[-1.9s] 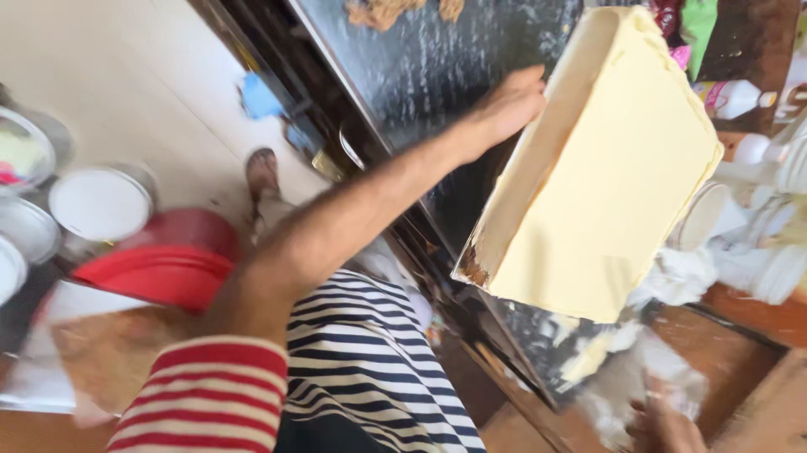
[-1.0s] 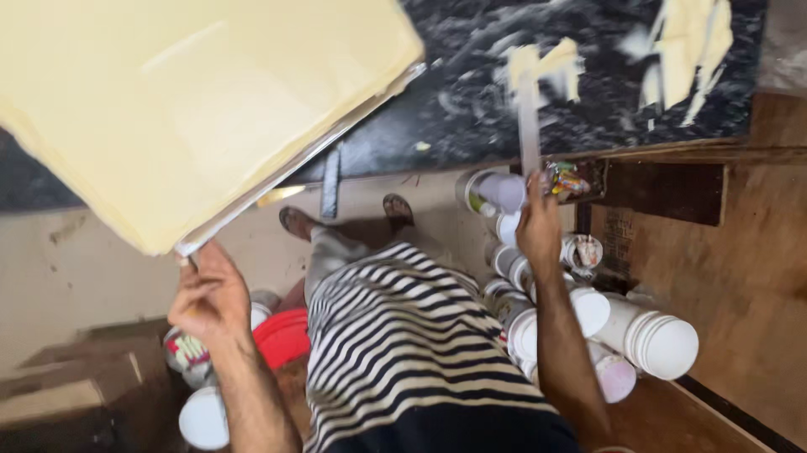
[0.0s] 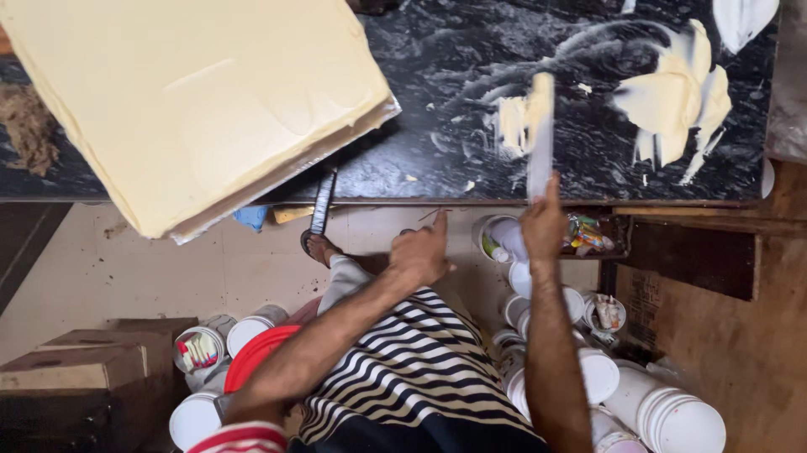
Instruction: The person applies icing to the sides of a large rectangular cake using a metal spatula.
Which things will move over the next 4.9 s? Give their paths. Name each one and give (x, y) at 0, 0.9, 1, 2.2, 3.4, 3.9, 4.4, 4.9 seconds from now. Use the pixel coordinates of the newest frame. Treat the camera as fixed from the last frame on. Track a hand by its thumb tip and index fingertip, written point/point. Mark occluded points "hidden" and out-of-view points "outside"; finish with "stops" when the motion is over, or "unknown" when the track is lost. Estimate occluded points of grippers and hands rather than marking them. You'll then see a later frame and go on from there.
large square frosted cake on foil board: (195, 76) (195, 76) (195, 76) (287, 23) (415, 68) outside (366, 22) (260, 27)
blue-handled metal spatula: (541, 157) (499, 157) (556, 151) (403, 71) (430, 112) (428, 174) (486, 166) (531, 160)
left hand: (443, 260)/(433, 204) (281, 241)/(275, 221) (247, 238)/(247, 221) (225, 170)/(294, 142) (240, 153)/(307, 122) (189, 137)/(251, 91) (254, 189)/(221, 146) (465, 260)/(472, 217)
right hand: (538, 199)/(556, 173) (506, 216)/(518, 191) (546, 204)/(558, 190) (386, 88)/(353, 28) (374, 128)/(370, 114) (409, 204)/(403, 182) unknown

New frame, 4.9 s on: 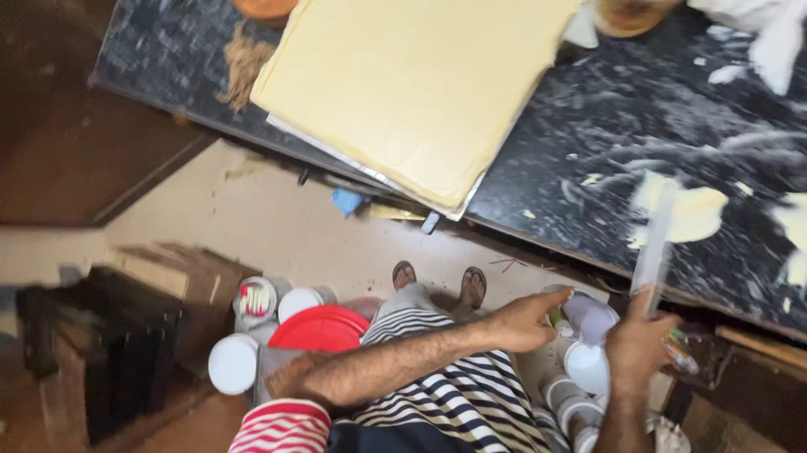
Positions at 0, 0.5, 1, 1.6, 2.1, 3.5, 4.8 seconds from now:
large square frosted cake on foil board: (416, 69) (416, 69) (416, 69) (416, 69) (416, 69) (416, 69) (449, 67)
blue-handled metal spatula: (652, 258) (805, 314) (788, 261) (551, 279) outside (745, 246) (745, 246)
long black-handled knife: (431, 223) (431, 223) (431, 223) (431, 223) (431, 223) (508, 281) (530, 255)
crumpled brown rag: (243, 65) (243, 65) (243, 65) (243, 65) (243, 65) (300, 54) (269, 90)
left hand: (542, 330)/(564, 290) (489, 301)/(508, 275) (446, 290)/(458, 260) (500, 316)/(511, 271) (573, 282)/(598, 252) (311, 64)/(305, 58) (368, 118)/(397, 114)
right hand: (626, 318)/(661, 287) (740, 348)/(769, 341) (737, 297)/(732, 296) (569, 337)/(574, 318) (707, 326)/(744, 314) (499, 303)/(493, 296) (511, 297)/(504, 291)

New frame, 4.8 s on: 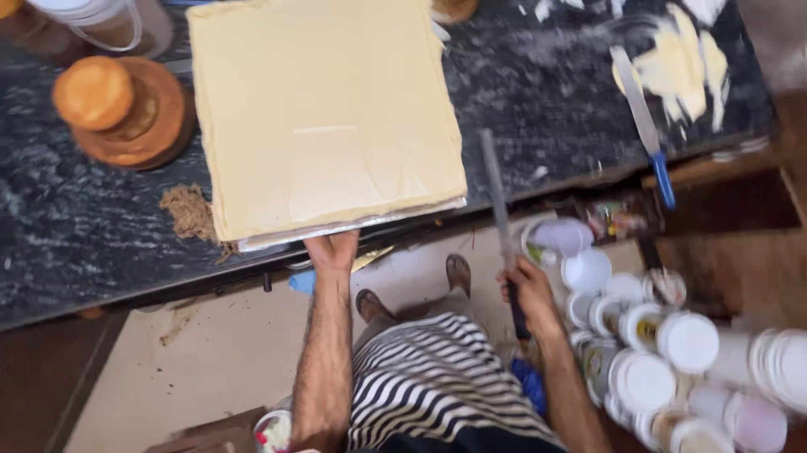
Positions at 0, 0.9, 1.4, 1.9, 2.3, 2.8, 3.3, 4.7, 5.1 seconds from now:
large square frosted cake on foil board: (328, 116) (278, 106) (282, 132) (290, 139) (292, 151) (306, 119) (306, 128) (294, 116) (296, 128)
long black-handled knife: (502, 226) (488, 70) (466, 64) (427, 114) (349, 219) (480, 101) (443, 124) (510, 100) (427, 110)
left hand: (300, 208)/(321, 188) (265, 224)/(280, 203) (377, 272)/(361, 228) (375, 278)/(364, 225) (391, 268)/(375, 216) (255, 286)/(289, 244) (320, 294)/(318, 247) (265, 288)/(287, 245) (317, 290)/(317, 245)
right hand: (513, 270)/(504, 269) (529, 148)/(530, 116) (505, 120)/(498, 92) (498, 153)/(480, 128) (462, 240)/(434, 216) (551, 171)/(546, 138) (520, 176)/(507, 148) (550, 171)/(554, 138) (505, 157)/(492, 125)

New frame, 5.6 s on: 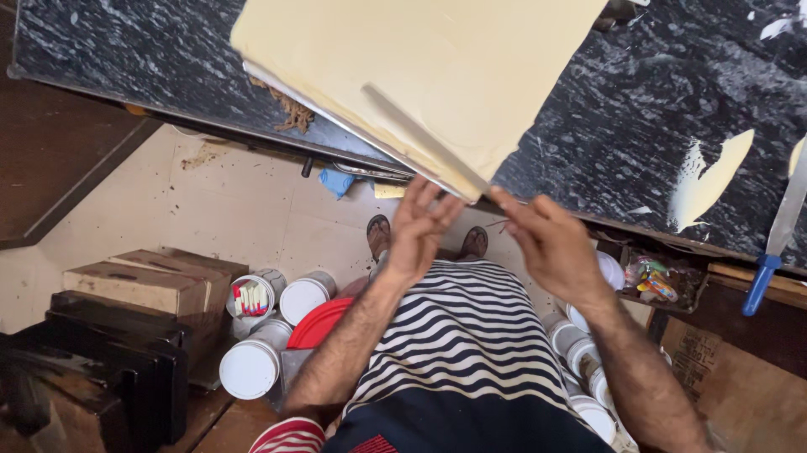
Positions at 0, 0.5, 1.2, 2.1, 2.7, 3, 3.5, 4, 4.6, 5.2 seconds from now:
large square frosted cake on foil board: (422, 57) (439, 42) (434, 58) (479, 47) (479, 47) (479, 47) (479, 47) (479, 47) (479, 47) (449, 22)
long black-handled knife: (441, 151) (642, 115) (497, 108) (629, 189) (720, 255) (733, 244) (723, 274) (718, 302) (724, 353) (654, 99)
left hand: (438, 228)/(432, 168) (281, 180)/(337, 153) (362, 207)/(385, 166) (412, 170)/(444, 128) (504, 106)/(520, 100) (460, 109)/(475, 95) (472, 134)/(517, 109) (496, 123)/(495, 122) (96, 240)/(42, 245) (377, 188)/(375, 152)
right hand: (514, 222)/(504, 183) (644, 214)/(658, 177) (550, 200)/(544, 158) (598, 255)/(624, 224) (665, 291)/(709, 267) (668, 290)/(713, 269) (687, 285)/(738, 263) (678, 311)/(730, 294) (727, 314)/(778, 301) (647, 187)/(663, 149)

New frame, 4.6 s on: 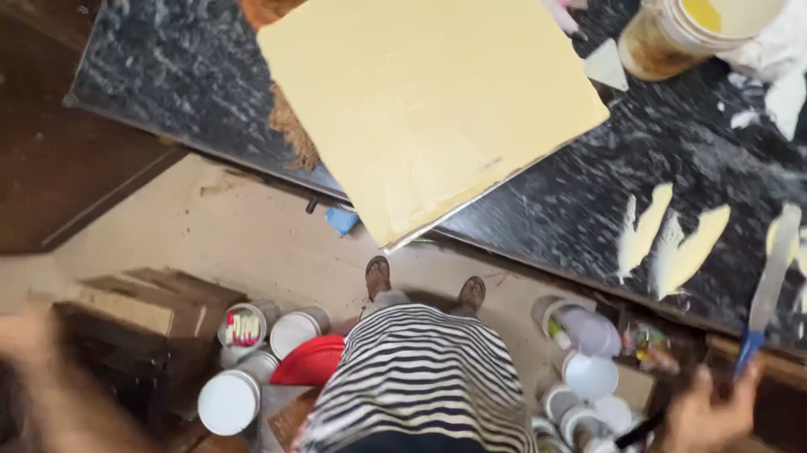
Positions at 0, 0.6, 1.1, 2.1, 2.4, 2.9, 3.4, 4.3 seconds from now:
large square frosted cake on foil board: (429, 88) (397, 87) (402, 104) (426, 72) (441, 85) (426, 71) (436, 80) (434, 70)
long black-handled knife: (687, 396) (596, 151) (501, 166) (569, 233) (677, 219) (724, 233) (596, 97) (707, 135)
crumpled brown rag: (293, 130) (293, 130) (293, 130) (293, 130) (268, 117) (194, 79) stops
left hand: (72, 277)/(17, 282) (347, 229)/(348, 194) (361, 232)/(360, 197) (305, 185)/(294, 173) (294, 128)/(279, 113) (254, 151)/(285, 137) (241, 152)/(319, 146) (291, 172)/(353, 183)
right hand: (688, 355)/(733, 343) (596, 231)/(607, 196) (528, 244)/(528, 209) (559, 287)/(572, 251) (632, 278)/(663, 243) (632, 296)/(654, 272) (593, 216)/(611, 185) (645, 230)/(649, 205)

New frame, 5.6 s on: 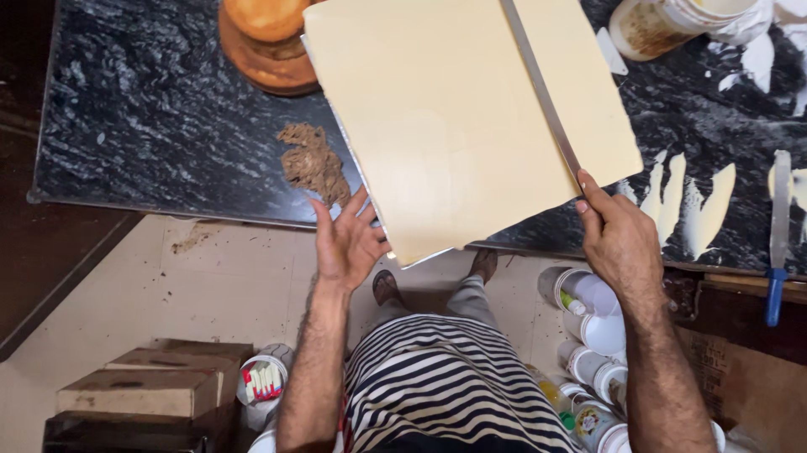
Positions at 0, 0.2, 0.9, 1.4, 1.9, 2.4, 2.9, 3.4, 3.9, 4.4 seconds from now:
large square frosted cake on foil board: (469, 107) (480, 107) (485, 99) (467, 103) (473, 106) (487, 115) (462, 105) (470, 101) (463, 104) (486, 115)
long black-handled knife: (549, 111) (520, 116) (436, 170) (644, 122) (613, 118) (476, 152) (635, 157) (610, 247) (644, 164) (578, 174)
left hand: (309, 202)/(376, 180) (327, 199)/(392, 177) (335, 195)/(399, 175) (325, 197)/(376, 176) (329, 197)/(379, 175) (345, 203)/(395, 179) (317, 207)/(378, 181) (332, 207)/(387, 187) (336, 210)/(390, 189) (348, 211)/(400, 187)
right hand: (580, 203)/(583, 171) (562, 205)/(561, 172) (500, 265)/(494, 229) (650, 220)/(655, 186) (630, 206)/(632, 174) (522, 241)/(516, 207) (620, 262)/(636, 225) (599, 271)/(610, 237) (650, 245)/(658, 217) (605, 263)/(605, 233)

